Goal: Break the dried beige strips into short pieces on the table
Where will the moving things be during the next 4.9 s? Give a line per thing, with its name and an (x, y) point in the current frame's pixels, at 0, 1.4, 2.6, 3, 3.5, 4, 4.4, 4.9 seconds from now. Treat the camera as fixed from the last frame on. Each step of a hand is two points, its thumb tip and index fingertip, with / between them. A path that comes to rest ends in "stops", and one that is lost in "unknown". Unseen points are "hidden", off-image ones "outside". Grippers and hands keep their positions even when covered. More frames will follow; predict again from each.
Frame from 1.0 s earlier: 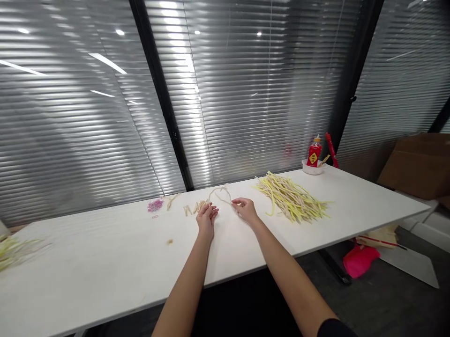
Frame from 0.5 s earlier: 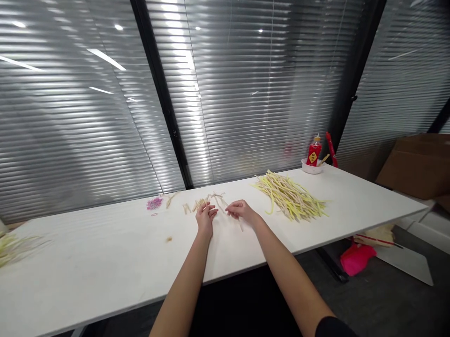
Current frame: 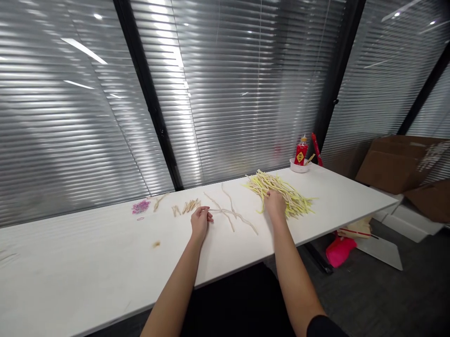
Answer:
long beige strip: hidden hidden hidden hidden hidden hidden (227, 202) (236, 182)
few thin beige strips: hidden (221, 222) (221, 222) (220, 222) (216, 231) (217, 233) (216, 230) (225, 225)
small bunch of yellow and beige strips: hidden (248, 194) (251, 202) (244, 206) (218, 219) (221, 222) (226, 223) (230, 221)
right hand: (267, 197)/(266, 196) (242, 216)/(243, 214) (262, 200)/(262, 199) (248, 200)/(249, 200) (215, 212)/(214, 212) (229, 203)/(228, 204) (247, 194)/(247, 196) (233, 190)/(234, 189)

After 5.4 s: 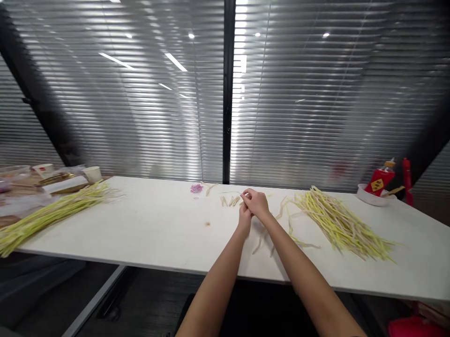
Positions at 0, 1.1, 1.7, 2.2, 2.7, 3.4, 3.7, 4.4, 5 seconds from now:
long beige strip: (245, 198) (235, 204) (245, 197) (254, 197) (261, 210) (245, 208) (248, 206) (252, 204) (248, 210)
bunch of short beige pieces: (231, 201) (253, 206) (230, 203) stops
left hand: (254, 204)/(253, 195) (234, 199)/(236, 201) (250, 202)/(249, 202) (257, 207)/(255, 208) (251, 201)/(253, 205) (246, 199)/(249, 197) (247, 199)/(250, 197) (240, 197)/(244, 195) (239, 197)/(240, 193)
right hand: (243, 194)/(244, 195) (258, 213)/(255, 207) (258, 203)/(254, 197) (258, 204)/(253, 201) (258, 202)/(257, 200) (249, 210)/(247, 209) (251, 210)/(248, 210) (255, 203)/(254, 205) (253, 207)/(251, 202)

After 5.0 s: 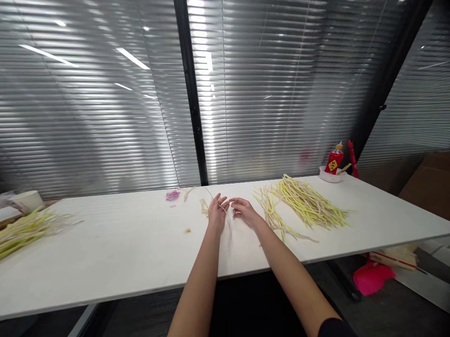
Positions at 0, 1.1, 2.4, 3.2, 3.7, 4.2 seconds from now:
long beige strip: (229, 210) (225, 206) (222, 211) (221, 210) (220, 207) (220, 207)
large bundle of yellow strips: (21, 232) (21, 232) (21, 232) (21, 232) (112, 248) hidden
left hand: (218, 198)/(219, 194) (216, 199)/(218, 195) (213, 197)/(216, 196) (214, 197)/(211, 195) (152, 223)/(134, 219) unknown
right hand: (233, 206)/(230, 201) (228, 208)/(231, 212) (224, 213)/(228, 222) stops

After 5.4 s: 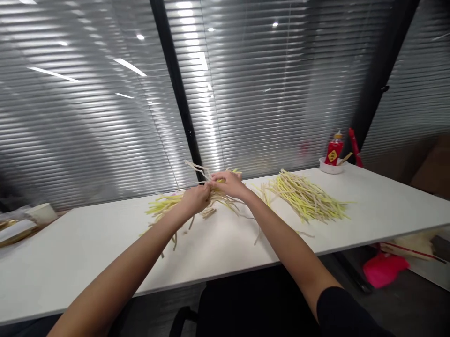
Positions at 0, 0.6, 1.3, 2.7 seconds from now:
long beige strip: (202, 172) (312, 97) (320, 126) (219, 191)
large bundle of yellow strips: (193, 199) (276, 166) hidden (306, 193)
left hand: (207, 199)/(210, 192) (282, 168)/(279, 166) unknown
right hand: (210, 180)/(212, 184) (312, 103)/(305, 111) (325, 132)/(325, 137) (221, 193)/(220, 194)

